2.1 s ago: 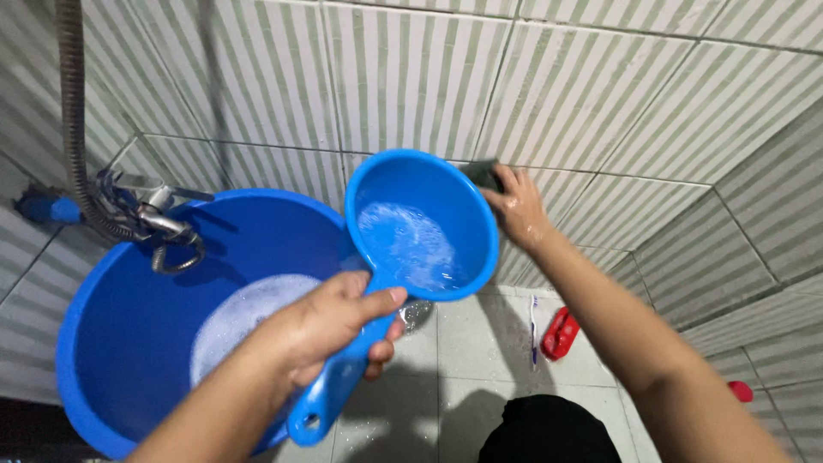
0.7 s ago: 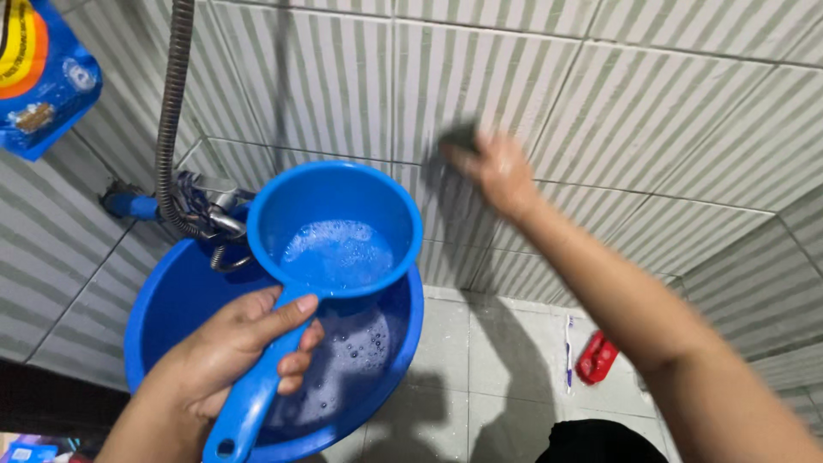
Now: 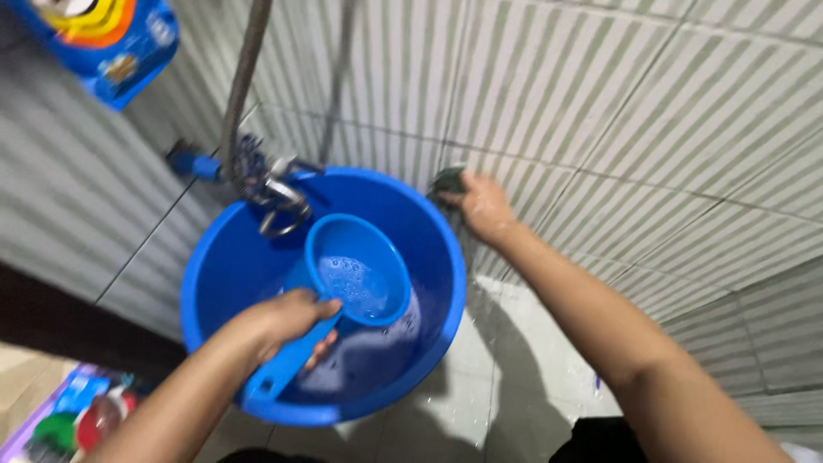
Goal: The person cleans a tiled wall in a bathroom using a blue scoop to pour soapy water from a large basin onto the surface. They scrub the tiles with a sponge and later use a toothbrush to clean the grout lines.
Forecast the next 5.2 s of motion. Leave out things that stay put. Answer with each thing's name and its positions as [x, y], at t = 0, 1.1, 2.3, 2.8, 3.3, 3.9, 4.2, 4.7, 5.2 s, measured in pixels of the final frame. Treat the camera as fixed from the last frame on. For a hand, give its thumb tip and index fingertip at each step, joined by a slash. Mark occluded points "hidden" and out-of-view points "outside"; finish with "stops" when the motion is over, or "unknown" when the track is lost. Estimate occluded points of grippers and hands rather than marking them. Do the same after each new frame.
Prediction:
blue plastic water scoop: [347, 280] [358, 286] [451, 220] [443, 202] [445, 210] [467, 209] [468, 206] [479, 214] [575, 241]
dark green scrubbing sponge: [447, 185] [517, 216] [530, 173] [535, 99] [507, 201] [592, 205] [758, 64] [724, 177] [672, 269]
left hand: [339, 307]/[333, 325] [342, 323]/[330, 332] [440, 264]/[428, 270] [433, 243]/[426, 257] [440, 258]/[438, 265] [457, 228]/[459, 253] [465, 239]/[459, 251] [489, 259]/[478, 271] [577, 314]/[557, 316]
right hand: [458, 206]/[447, 194] [532, 223]/[525, 191] [537, 205]/[535, 190] [536, 146]/[521, 124] [514, 217]/[507, 210] [595, 224]/[592, 209] [712, 122]/[739, 66] [689, 190]/[746, 162] [650, 261]/[694, 259]

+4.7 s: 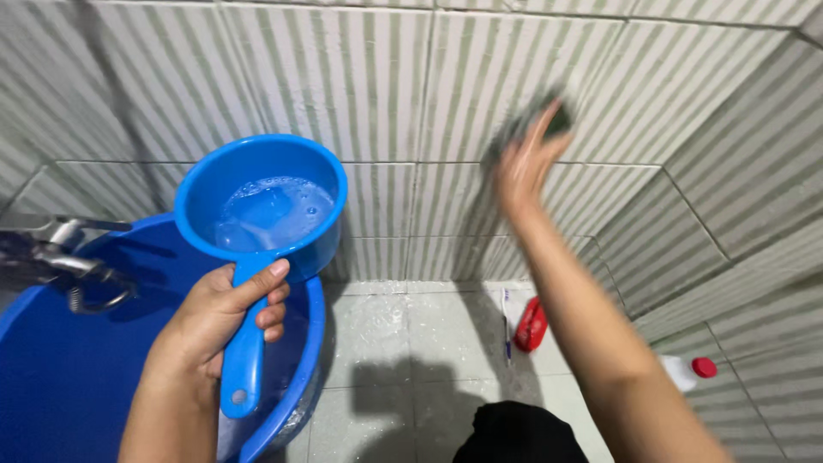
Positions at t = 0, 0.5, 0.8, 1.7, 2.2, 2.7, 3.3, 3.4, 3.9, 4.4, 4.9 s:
blue plastic water scoop: [261, 224] [371, 229] [423, 265] [451, 286] [447, 285] [447, 295] [428, 293] [432, 293] [441, 288] stops
dark green scrubbing sponge: [543, 123] [538, 217] [643, 91] [750, 86] [610, 270] [595, 297] [518, 285] [578, 241] [556, 276] [684, 199] [605, 250]
left hand: [284, 269]/[278, 284] [382, 304]/[368, 310] [428, 334]/[415, 329] [452, 344]/[441, 336] [446, 348]/[436, 337] [443, 356]/[435, 348] [428, 352]/[422, 348] [431, 353]/[426, 348] [439, 347]/[432, 340] [443, 342]/[438, 336] [439, 344]/[434, 342]
right hand: [520, 142]/[555, 105] [519, 214]/[555, 204] [619, 90]/[666, 80] [703, 131]/[735, 100] [612, 290]/[617, 280] [589, 314]/[593, 302] [525, 285]/[525, 270] [576, 244]/[595, 239] [555, 295]/[562, 284] [658, 248]/[659, 225] [603, 263]/[626, 245]

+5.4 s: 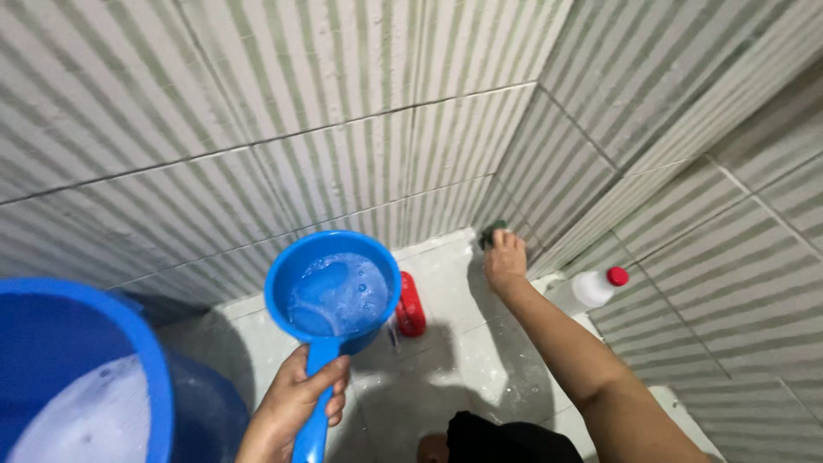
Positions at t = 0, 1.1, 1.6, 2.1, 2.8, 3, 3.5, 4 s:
blue plastic water scoop: [332, 302] [293, 287] [311, 288] [315, 294] [309, 297] [305, 301] [299, 299] [316, 301]
dark green scrubbing sponge: [491, 235] [446, 194] [511, 77] [511, 96] [481, 76] [434, 158] [428, 130] [458, 193]
left hand: [346, 361]/[338, 365] [308, 350]/[307, 347] [323, 349]/[322, 348] [327, 356]/[328, 347] [324, 353]/[320, 356] [320, 361]/[317, 362] [314, 360]/[315, 355] [330, 363]/[332, 343]
right hand: [486, 249]/[490, 239] [425, 186]/[448, 182] [484, 102]/[516, 86] [491, 110]/[522, 93] [463, 91]/[499, 81] [412, 172]/[436, 160] [413, 156]/[439, 141] [459, 182]/[466, 177]

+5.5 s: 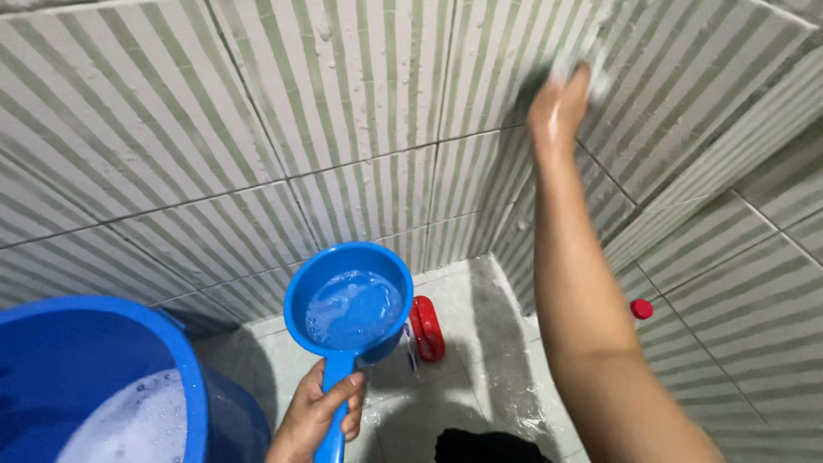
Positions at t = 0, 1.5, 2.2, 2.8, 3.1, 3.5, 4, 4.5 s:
blue plastic water scoop: [347, 314] [362, 313] [318, 315] [144, 323] [154, 319] [127, 317] [71, 331] [46, 335]
dark green scrubbing sponge: [575, 77] [646, 73] [419, 298] [412, 222] [420, 181] [431, 245] [374, 173] [338, 227]
left hand: [358, 378]/[352, 379] [375, 372]/[368, 364] [353, 363]/[341, 364] [156, 429]/[157, 431] [157, 440]/[175, 404] [138, 434]/[152, 412] [62, 443]/outside [33, 437]/outside
right hand: [556, 87]/[578, 71] [613, 132]/[619, 113] [399, 261]/[397, 245] [392, 221]/[418, 218] [413, 175]/[428, 174] [439, 213]/[447, 211] [345, 180]/[363, 178] [310, 218]/[330, 214]

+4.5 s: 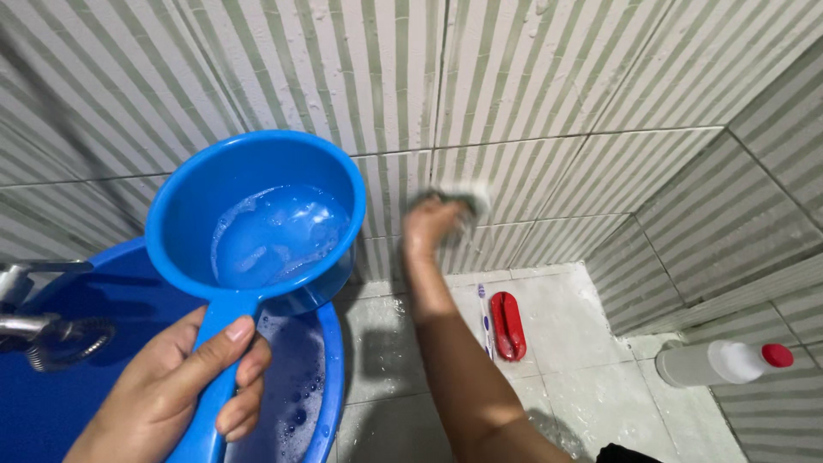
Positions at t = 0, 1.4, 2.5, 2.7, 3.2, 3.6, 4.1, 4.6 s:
blue plastic water scoop: [255, 244] [269, 246] [273, 241] [277, 238] [284, 235] [292, 238] [281, 243] [273, 254]
dark green scrubbing sponge: [457, 206] [557, 180] [566, 247] [556, 238] [505, 259] [444, 160] [438, 258] [451, 230]
left hand: [240, 331]/[246, 361] [263, 321]/[269, 345] [252, 323]/[257, 359] [255, 323]/[259, 360] [270, 316]/[276, 346] [290, 318]/[292, 340] [278, 326]/[287, 332] [275, 325]/[283, 333]
right hand: [433, 192]/[449, 192] [543, 164]/[570, 165] [585, 231]/[593, 228] [564, 208]/[581, 206] [514, 237]/[524, 236] [428, 180]/[456, 168] [438, 237]/[444, 238] [436, 225]/[457, 221]

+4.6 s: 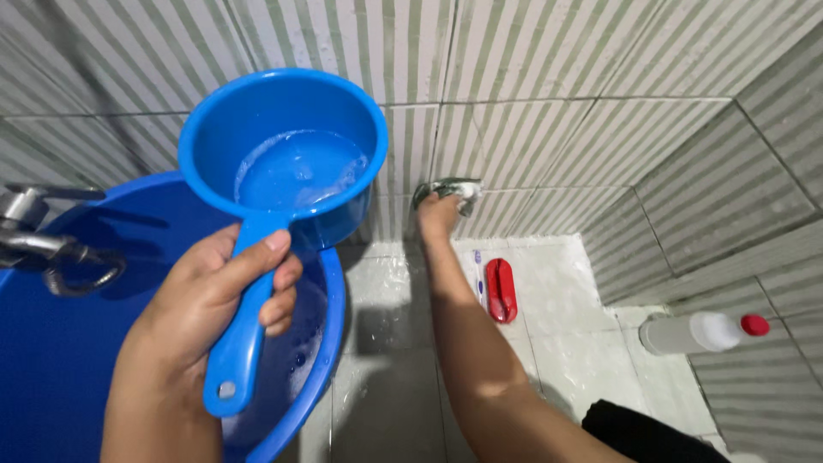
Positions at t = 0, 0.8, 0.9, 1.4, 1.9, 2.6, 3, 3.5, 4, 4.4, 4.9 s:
blue plastic water scoop: [283, 175] [246, 167] [224, 161] [163, 197] [138, 209] [107, 208] [132, 216] [211, 214] [263, 203] [323, 196] [375, 215]
dark green scrubbing sponge: [450, 194] [413, 167] [428, 38] [380, 139] [341, 169] [350, 77] [386, 80] [446, 176] [469, 172] outside [589, 94]
left hand: [282, 239]/[288, 250] [277, 228]/[273, 241] [254, 225]/[256, 233] [196, 276]/[204, 268] [206, 291]/[199, 288] [130, 262]/[151, 270] [150, 286]/[169, 292] [218, 277]/[228, 281] [278, 282]/[277, 285] [331, 281]/[325, 288] [381, 292]/[367, 304]
right hand: [436, 188]/[457, 186] [422, 143]/[428, 131] [418, 83]/[447, 45] [396, 163]/[390, 159] [346, 192]/[345, 179] [375, 132]/[361, 119] [412, 125]/[405, 117] [473, 190]/[467, 188] [495, 188]/[484, 186] [589, 13]/outside [579, 136]/[585, 89]

